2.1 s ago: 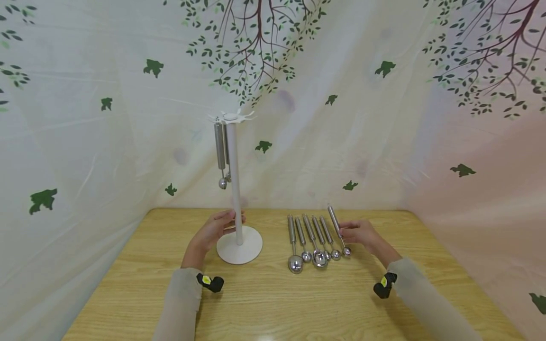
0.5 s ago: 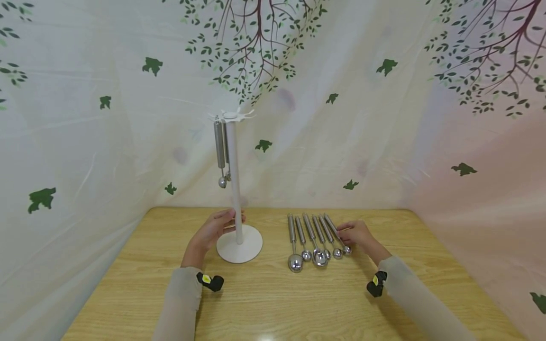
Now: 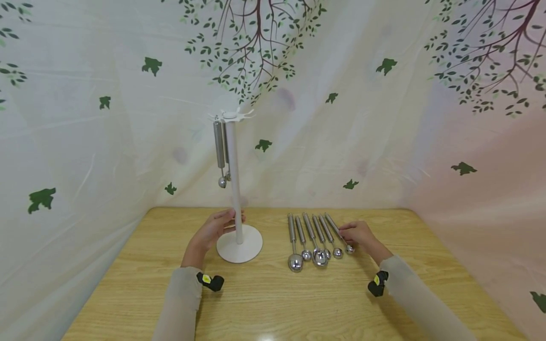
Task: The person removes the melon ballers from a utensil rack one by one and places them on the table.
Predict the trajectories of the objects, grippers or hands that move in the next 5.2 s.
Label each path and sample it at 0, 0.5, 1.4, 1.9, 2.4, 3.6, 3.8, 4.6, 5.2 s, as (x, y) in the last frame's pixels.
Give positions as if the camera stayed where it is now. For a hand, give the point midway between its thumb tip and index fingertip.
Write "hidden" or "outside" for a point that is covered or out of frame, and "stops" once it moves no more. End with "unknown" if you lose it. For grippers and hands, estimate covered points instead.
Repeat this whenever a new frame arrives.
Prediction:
right hand: (340, 232) (341, 233) (342, 233) (341, 231) (342, 226) (262, 168) (249, 161) (230, 155) (226, 162)

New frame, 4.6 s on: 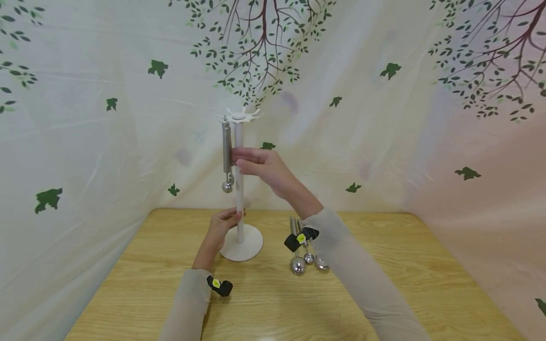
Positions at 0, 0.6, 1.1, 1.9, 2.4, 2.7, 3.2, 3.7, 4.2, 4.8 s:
steel melon baller: (227, 158) (227, 160) (227, 161) (228, 162) (221, 157) (221, 166) (250, 181) (296, 193) (332, 205) (351, 218)
right hand: (234, 158) (231, 164) (232, 165) (231, 166) (226, 162) (226, 171) (253, 184) (297, 196) (333, 206) (352, 218)

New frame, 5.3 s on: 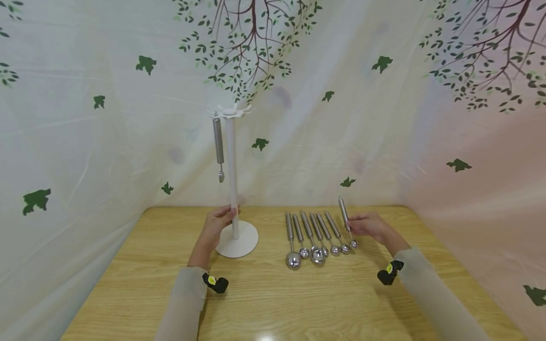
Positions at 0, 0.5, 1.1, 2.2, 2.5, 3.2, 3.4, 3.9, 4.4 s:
right hand: (348, 222) (348, 227) (346, 228) (347, 229) (347, 229) (347, 227) (347, 227) (347, 221) (328, 202)

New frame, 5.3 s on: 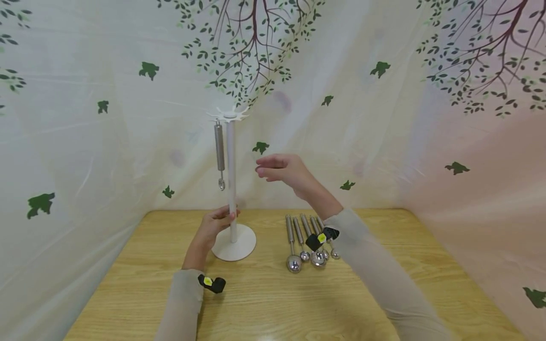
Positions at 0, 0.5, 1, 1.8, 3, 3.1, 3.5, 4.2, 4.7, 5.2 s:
small oval steel melon baller: (220, 157) (220, 157) (220, 157) (218, 159) (219, 162) (220, 162) (219, 161) (215, 156) (209, 157) (211, 171)
right hand: (258, 167) (235, 159) (227, 160) (223, 162) (222, 166) (222, 166) (223, 165) (219, 161) (213, 163) (216, 177)

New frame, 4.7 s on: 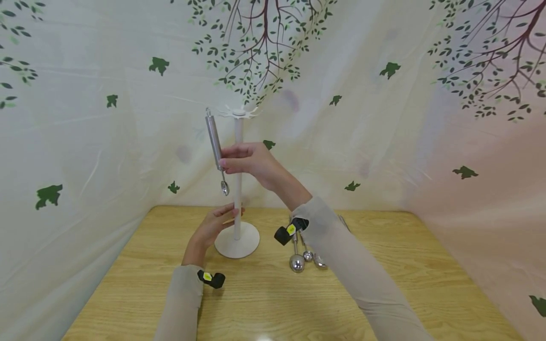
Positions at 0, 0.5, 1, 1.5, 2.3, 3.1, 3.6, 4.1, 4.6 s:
small oval steel melon baller: (217, 154) (219, 168) (243, 186) (280, 199) (344, 214) (361, 226) (360, 232) stops
right hand: (221, 160) (224, 174) (246, 190) (283, 203) (345, 216) (362, 225) (360, 231) stops

